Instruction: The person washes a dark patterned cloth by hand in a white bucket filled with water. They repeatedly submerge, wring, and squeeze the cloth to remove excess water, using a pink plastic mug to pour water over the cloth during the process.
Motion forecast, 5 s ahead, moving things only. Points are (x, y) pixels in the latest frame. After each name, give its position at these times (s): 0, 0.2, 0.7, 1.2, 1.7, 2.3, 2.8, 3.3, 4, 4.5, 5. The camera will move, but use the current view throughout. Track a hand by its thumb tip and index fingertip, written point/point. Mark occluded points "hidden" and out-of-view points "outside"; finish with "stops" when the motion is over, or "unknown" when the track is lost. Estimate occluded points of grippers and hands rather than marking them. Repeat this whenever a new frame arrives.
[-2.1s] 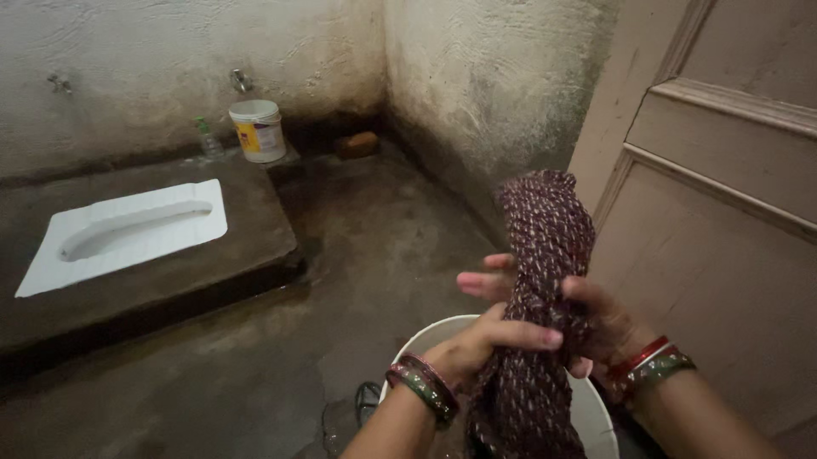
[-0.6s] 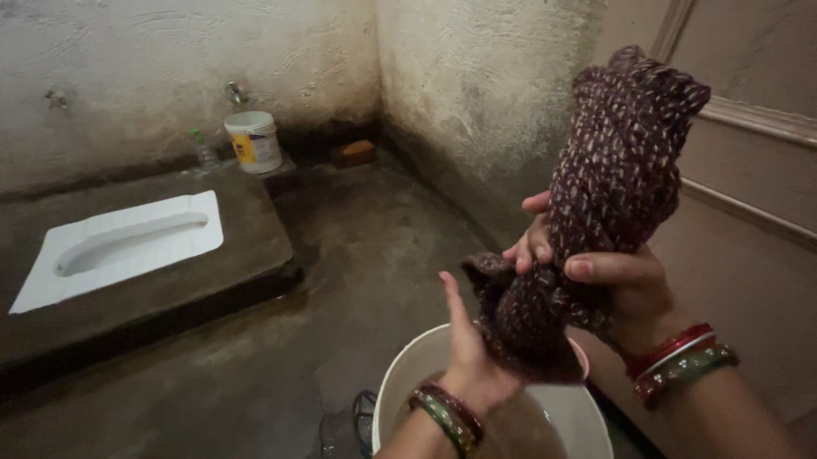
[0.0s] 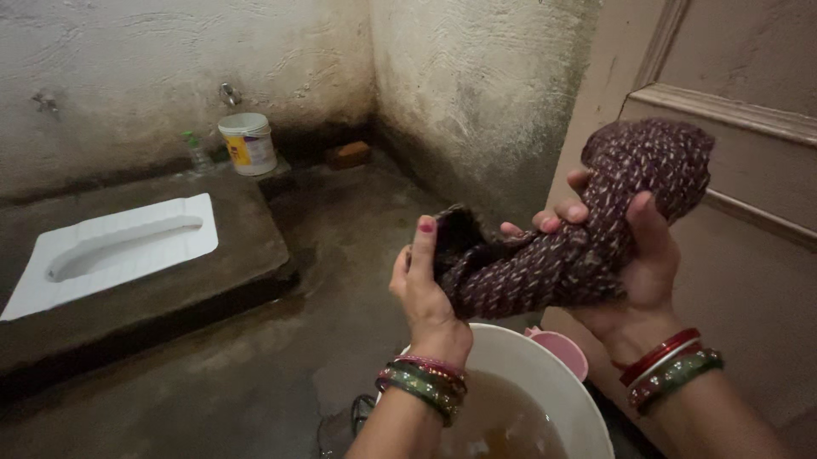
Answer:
dark maroon speckled knitted cloth: (585, 236) (573, 243) (547, 262) (522, 286) (536, 283) (568, 236) (613, 218) (558, 259) (551, 264) (540, 271) (540, 275)
left hand: (422, 225)/(439, 234) (428, 221)/(448, 241) (604, 356)/(577, 363) (572, 400)/(552, 400) (511, 363)/(493, 364) (523, 337)/(564, 333) (485, 294)/(489, 269) (476, 284)/(458, 258) (548, 338)/(548, 335) (550, 372)/(555, 374) (544, 381)/(544, 382)
right hand: (638, 202)/(575, 178) (611, 194)/(572, 188) (552, 226)/(521, 243) (508, 258)/(496, 268) (524, 244)/(519, 250) (583, 238)/(535, 209) (646, 192)/(595, 170) (584, 199)/(557, 205) (555, 224)/(534, 235) (541, 228)/(521, 247) (534, 236)/(522, 251)

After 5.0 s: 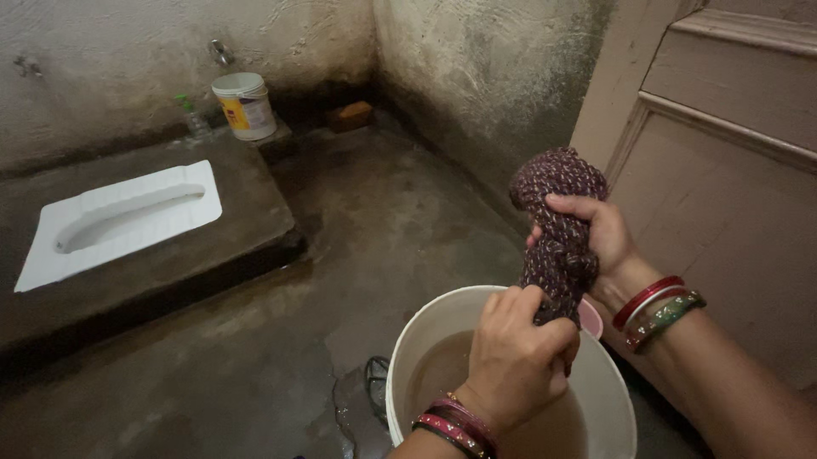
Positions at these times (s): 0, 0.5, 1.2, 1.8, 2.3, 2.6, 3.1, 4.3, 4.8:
dark maroon speckled knitted cloth: (559, 240) (559, 242) (574, 230) (592, 208) (596, 212) (578, 230) (545, 254) (527, 266) (555, 257)
left hand: (563, 352)/(563, 354) (560, 349)/(558, 349) (501, 292)/(518, 305) (484, 244)/(459, 225) (580, 287)/(585, 258) (656, 314)/(641, 331) (604, 383)/(587, 390) (570, 381)/(567, 378) (544, 368)/(555, 352)
right hand: (553, 198)/(539, 214) (550, 205)/(538, 219) (579, 187)/(561, 196) (627, 161)/(585, 161) (610, 170)/(572, 181) (582, 185)/(546, 202) (526, 235)/(517, 240) (504, 238)/(504, 242) (548, 206)/(528, 226)

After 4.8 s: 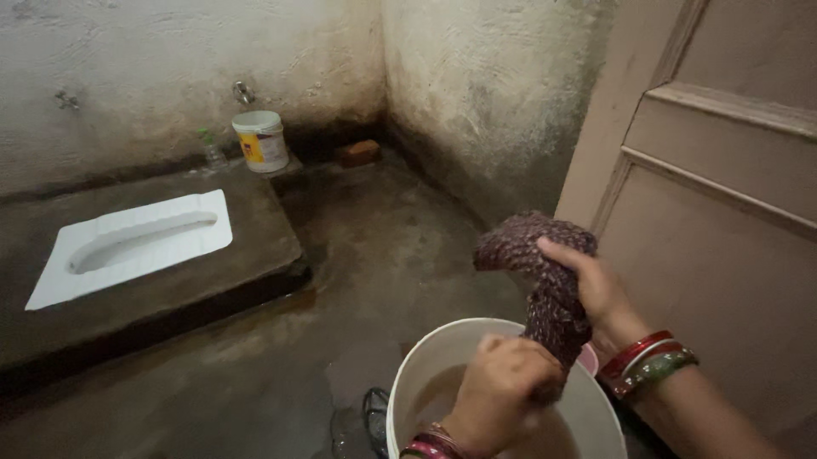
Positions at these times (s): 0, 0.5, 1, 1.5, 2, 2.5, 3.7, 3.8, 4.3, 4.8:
dark maroon speckled knitted cloth: (551, 287) (555, 272) (508, 250) (604, 241) (555, 267) (533, 285) (531, 289) (532, 288) (540, 292) (514, 315)
left hand: (542, 391)/(552, 375) (491, 312)/(511, 334) (457, 279)/(484, 280) (533, 253)/(517, 236) (618, 360)/(607, 367) (602, 380)/(582, 399) (561, 386)/(560, 382) (556, 385)/(554, 375) (477, 303)/(432, 272) (530, 289)/(517, 257)
right hand: (545, 241)/(527, 259) (546, 249)/(550, 233) (549, 265)/(529, 228) (672, 178)/(622, 178) (565, 221)/(543, 233) (529, 241)/(520, 270) (514, 255)/(513, 279) (520, 254)/(515, 277) (556, 224)/(538, 227) (524, 257)/(517, 230)

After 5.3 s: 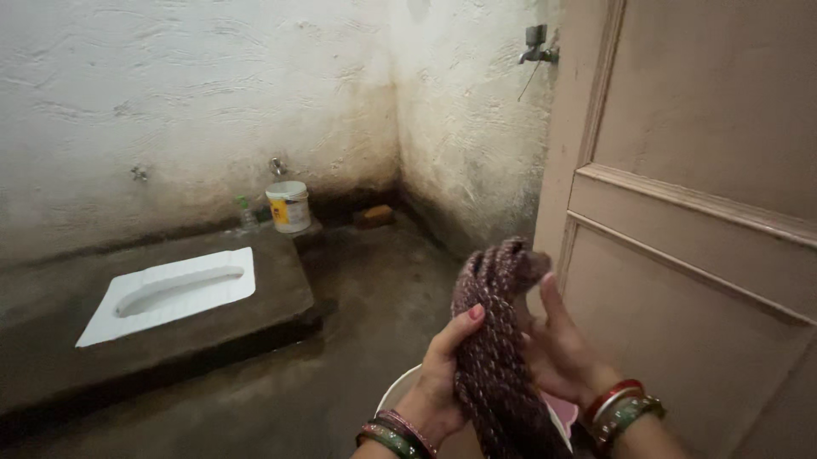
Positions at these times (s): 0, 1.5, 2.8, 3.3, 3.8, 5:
dark maroon speckled knitted cloth: (495, 347) (500, 369) (498, 353) (501, 373) (496, 394) (494, 389)
left hand: (476, 307)/(515, 328) (492, 416)/(519, 410) (454, 354)/(502, 393) (516, 413)/(517, 398) (514, 427)/(489, 409) (508, 423)/(494, 407)
right hand: (550, 275)/(482, 308) (482, 311)/(480, 265) (544, 249)/(515, 229) (500, 300)/(516, 261) (488, 319)/(499, 283) (496, 319)/(512, 279)

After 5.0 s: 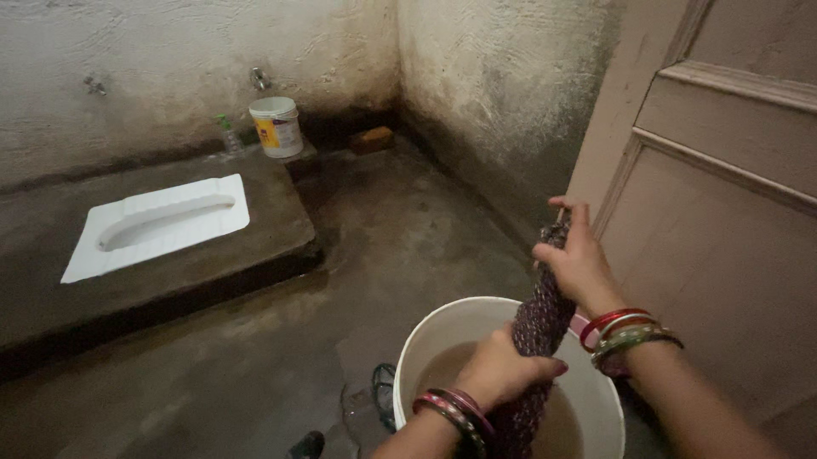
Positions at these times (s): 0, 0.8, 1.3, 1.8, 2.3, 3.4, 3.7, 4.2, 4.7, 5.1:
dark maroon speckled knitted cloth: (539, 329) (556, 292) (594, 268) (555, 286) (533, 304) (550, 305) (561, 280) (577, 268) (532, 273) (528, 278)
left hand: (561, 368)/(537, 347) (537, 282)/(588, 319) (563, 339)/(596, 316) (570, 349)/(540, 311) (555, 357)/(511, 317) (551, 322)/(572, 334) (538, 300)/(591, 332) (582, 356)/(594, 345) (567, 354)/(545, 353) (558, 345)/(522, 339)
right hand: (540, 250)/(560, 202) (600, 232)/(534, 196) (651, 189)/(625, 143) (544, 236)/(558, 211) (520, 255)/(547, 215) (636, 196)/(551, 207) (661, 200)/(536, 194) (569, 212)/(569, 191) (509, 266)/(548, 200) (508, 265)/(545, 208)

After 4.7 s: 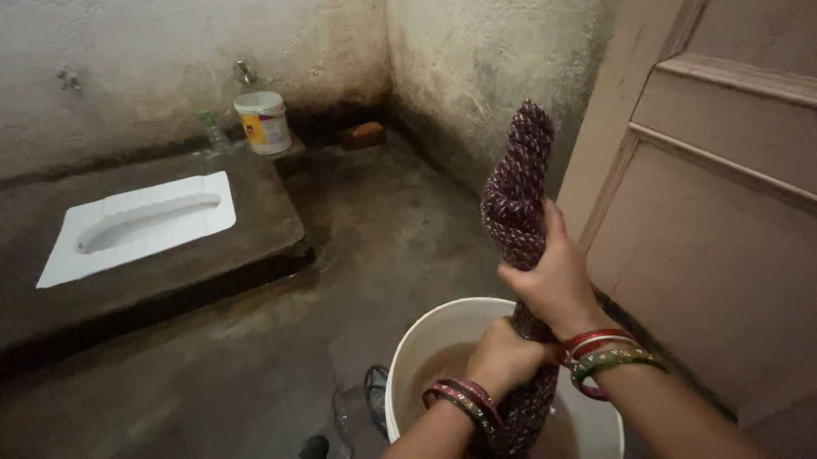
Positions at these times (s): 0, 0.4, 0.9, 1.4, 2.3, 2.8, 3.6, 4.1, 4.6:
dark maroon speckled knitted cloth: (526, 274) (522, 279) (535, 261) (586, 213) (665, 196) (647, 206) (528, 232) (515, 230) (520, 244)
left hand: (562, 357)/(539, 355) (552, 348)/(516, 341) (560, 320)/(532, 299) (498, 267)/(491, 271) (490, 235)/(472, 244) (606, 314)/(614, 317) (597, 432)/(575, 421) (579, 421)/(565, 420) (572, 411)/(559, 413)
right hand: (503, 267)/(543, 199) (501, 266)/(539, 207) (508, 262)/(542, 220) (561, 227)/(585, 172) (612, 183)/(595, 184) (569, 201)/(557, 213) (498, 269)/(488, 281) (483, 298)/(481, 304) (473, 307)/(483, 306)

